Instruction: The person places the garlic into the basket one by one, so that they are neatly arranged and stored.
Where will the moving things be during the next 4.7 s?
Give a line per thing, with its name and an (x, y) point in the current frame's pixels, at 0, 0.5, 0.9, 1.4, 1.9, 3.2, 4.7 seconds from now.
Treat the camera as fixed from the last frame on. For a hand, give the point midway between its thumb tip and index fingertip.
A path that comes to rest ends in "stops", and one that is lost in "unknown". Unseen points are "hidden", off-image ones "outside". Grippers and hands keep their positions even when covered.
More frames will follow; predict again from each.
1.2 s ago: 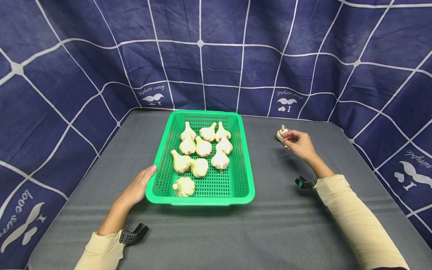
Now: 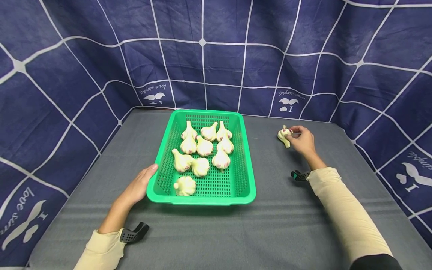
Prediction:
right hand: (289, 132) (289, 131) (289, 133) (288, 133) (287, 134) (277, 139) (273, 132)

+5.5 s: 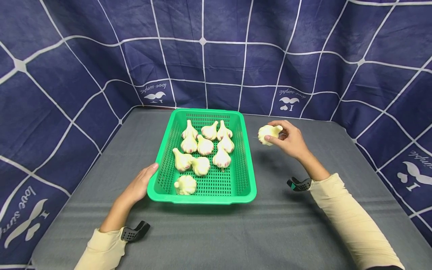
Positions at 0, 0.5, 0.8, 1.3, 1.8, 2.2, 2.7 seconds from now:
white garlic bulb: (268, 135) (263, 132) (257, 134) (246, 139) (235, 143) (223, 157) hidden
right hand: (267, 131) (261, 128) (255, 131) (243, 136) (233, 141) (219, 156) unknown

